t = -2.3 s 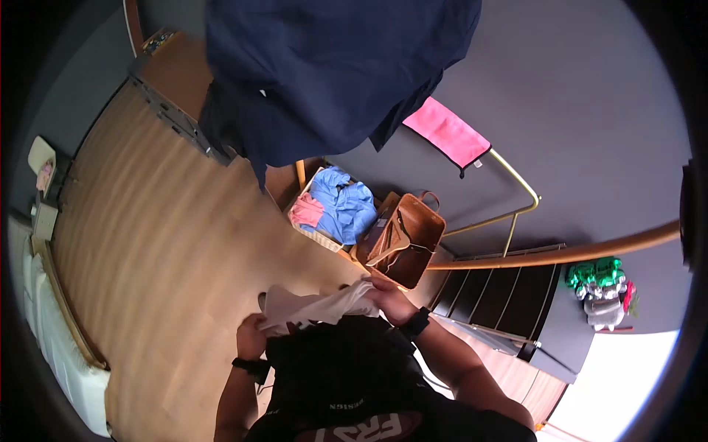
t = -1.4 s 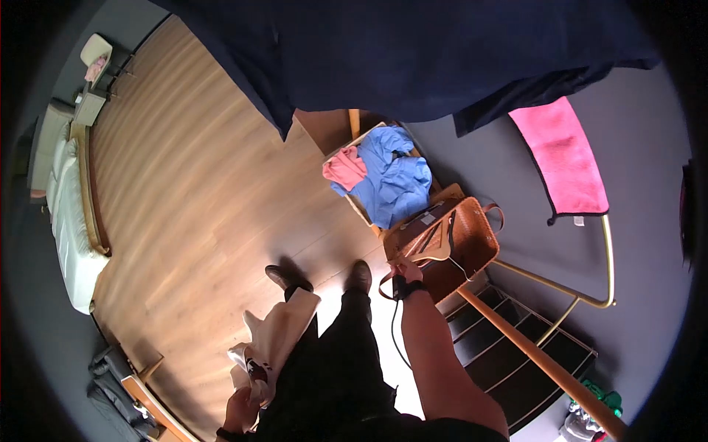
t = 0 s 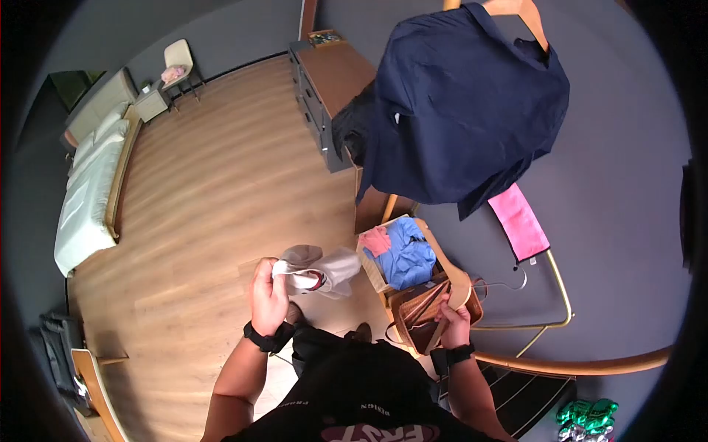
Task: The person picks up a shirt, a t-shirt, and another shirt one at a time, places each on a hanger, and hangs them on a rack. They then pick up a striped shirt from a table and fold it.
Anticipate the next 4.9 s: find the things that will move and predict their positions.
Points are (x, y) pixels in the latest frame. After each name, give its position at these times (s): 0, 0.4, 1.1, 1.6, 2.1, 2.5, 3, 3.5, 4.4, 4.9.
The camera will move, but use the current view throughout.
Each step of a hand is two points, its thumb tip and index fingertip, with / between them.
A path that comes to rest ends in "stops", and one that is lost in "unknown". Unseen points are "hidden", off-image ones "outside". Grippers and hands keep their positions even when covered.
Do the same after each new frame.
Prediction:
cream t-shirt: (317, 272) (313, 300) (349, 306) (345, 285) (293, 296) (351, 313) (349, 287) (333, 280) (336, 291) (325, 313)
wooden hanger: (456, 282) (379, 269) (414, 242) (416, 256) (386, 259) (398, 235) (453, 214) (419, 246) (423, 277) (381, 293)
left hand: (281, 271)/(282, 271) (304, 270)/(297, 266) (281, 288)/(287, 274) (281, 252)/(284, 236) (369, 286)/(378, 276) (335, 297)/(338, 279) (303, 260)/(302, 243) (286, 245)/(286, 233) (329, 264)/(325, 248) (313, 260)/(315, 238)
right hand: (443, 305)/(443, 297) (366, 305)/(372, 289) (403, 273)/(406, 264) (407, 286)/(410, 281) (371, 295)/(377, 273) (379, 271)/(377, 255) (426, 250)/(429, 241) (400, 277)/(407, 276) (422, 299)/(410, 287) (389, 307)/(381, 288)

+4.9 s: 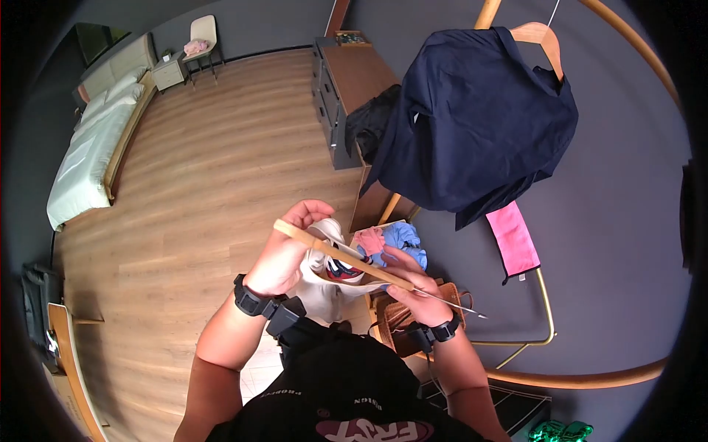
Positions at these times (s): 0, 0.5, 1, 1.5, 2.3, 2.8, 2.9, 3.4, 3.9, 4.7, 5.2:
cream t-shirt: (326, 285) (331, 288) (333, 287) (349, 292) (367, 308) (362, 304) (365, 298) (362, 290) (375, 282) (449, 227) (505, 179)
wooden hanger: (382, 275) (384, 279) (393, 283) (404, 288) (404, 288) (382, 263) (378, 260) (388, 238) (411, 225) (545, 145) (603, 104)
left hand: (325, 229)/(330, 209) (301, 227)/(309, 215) (297, 243)/(298, 237) (305, 260)/(310, 253) (328, 292)/(336, 276) (330, 281)/(330, 270) (324, 273)/(325, 263) (313, 259)/(308, 239) (325, 228)/(323, 198) unknown
right hand: (387, 290)/(382, 270) (396, 294)/(396, 276) (413, 292)/(407, 280) (426, 297)/(421, 285) (412, 296)/(415, 281) (419, 298)/(427, 273) (424, 298)/(433, 275) (434, 290)/(434, 284) (456, 299)/(456, 292) unknown

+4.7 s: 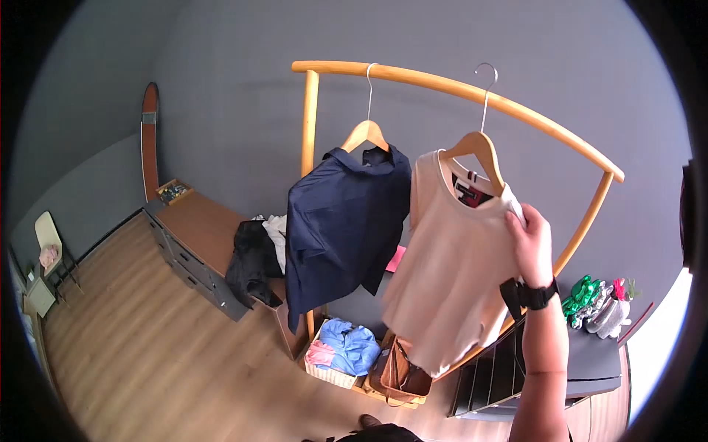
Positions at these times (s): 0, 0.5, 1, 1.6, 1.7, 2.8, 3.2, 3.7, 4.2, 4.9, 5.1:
cream t-shirt: (396, 314) (407, 263) (287, 180) stops
wooden hanger: (415, 220) (435, 154) stops
black shirt: (253, 263) (253, 263) (253, 263) (253, 263) (253, 263) (216, 265) (230, 278) (215, 275) (148, 320) (187, 385) (212, 392)
white shirt: (275, 235) (275, 235) (275, 235) (275, 235) (275, 235) (275, 235) (275, 235) (254, 229) (255, 251) stops

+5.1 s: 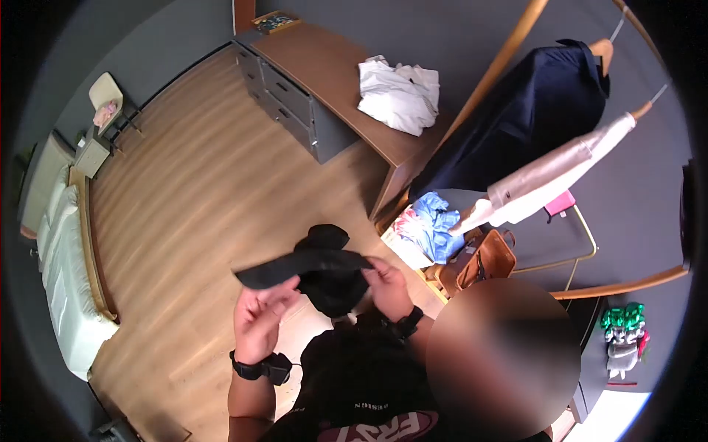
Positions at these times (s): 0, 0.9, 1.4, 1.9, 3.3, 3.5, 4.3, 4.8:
black shirt: (321, 271) (455, 334) (424, 349) (412, 350) (484, 334) (496, 345) (529, 373) (535, 382)
black plastic hanger: (479, 269) (479, 269) (479, 269) (477, 274) (528, 271) (532, 286) (573, 308) (523, 305)
left hand: (280, 303)/(270, 269) (423, 353)/(425, 342) (417, 393)/(412, 389) (422, 386)/(417, 386) (457, 350)/(452, 344) (466, 355)/(465, 347) (513, 351)/(511, 350) (514, 363)/(515, 355)
right hand: (358, 274)/(356, 260) (476, 336)/(471, 323) (483, 294)/(481, 293) (463, 287)/(461, 288) (541, 304)/(537, 305) (548, 310)/(545, 302) (600, 347)/(601, 339) (551, 337)/(546, 319)

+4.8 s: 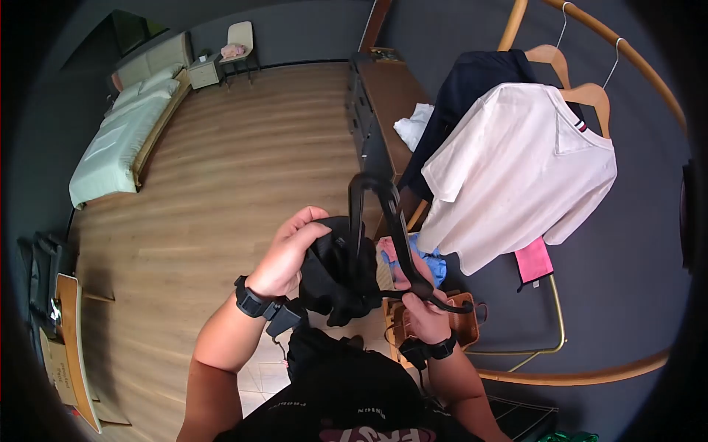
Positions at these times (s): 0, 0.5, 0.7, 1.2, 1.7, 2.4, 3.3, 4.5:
black shirt: (334, 271) (368, 269) (371, 272) (378, 278) (392, 293) (372, 267) (391, 288) (405, 294)
black plastic hanger: (404, 260) (413, 272) (412, 269) (416, 281) (420, 278) (416, 263) (441, 288) (450, 280)
left hand: (327, 228)/(333, 221) (359, 215)/(367, 213) (345, 215)/(352, 208) (340, 233)/(342, 222) (358, 243)/(361, 230) (384, 209)/(397, 199) (365, 227)/(373, 224) (364, 276)/(363, 259)
right hand: (408, 293)/(408, 261) (423, 299)/(416, 290) (434, 298)/(430, 291) (449, 309)/(444, 292) (445, 306)/(452, 298) (428, 299)/(418, 285) (479, 311)/(472, 292) (454, 292)/(454, 270)

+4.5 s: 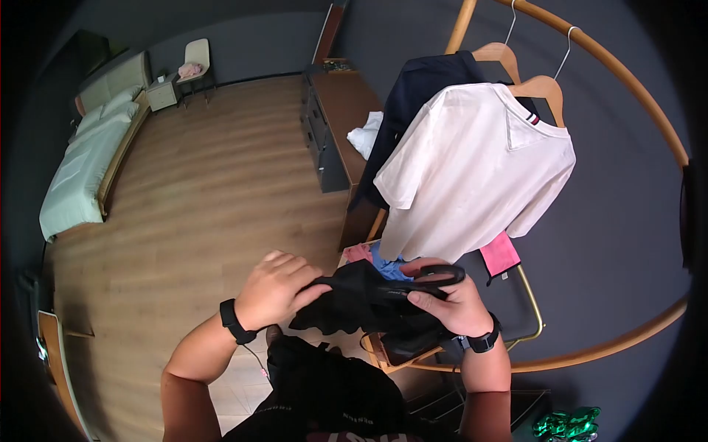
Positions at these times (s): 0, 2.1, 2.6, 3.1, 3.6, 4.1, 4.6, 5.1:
black shirt: (365, 304) hidden (507, 179) stops
black plastic hanger: (409, 285) hidden (645, 133) (645, 133) hidden hidden hidden hidden
white shirt: (365, 135) (365, 135) (365, 135) (365, 135) (365, 135) (376, 124) (353, 115) (347, 113)

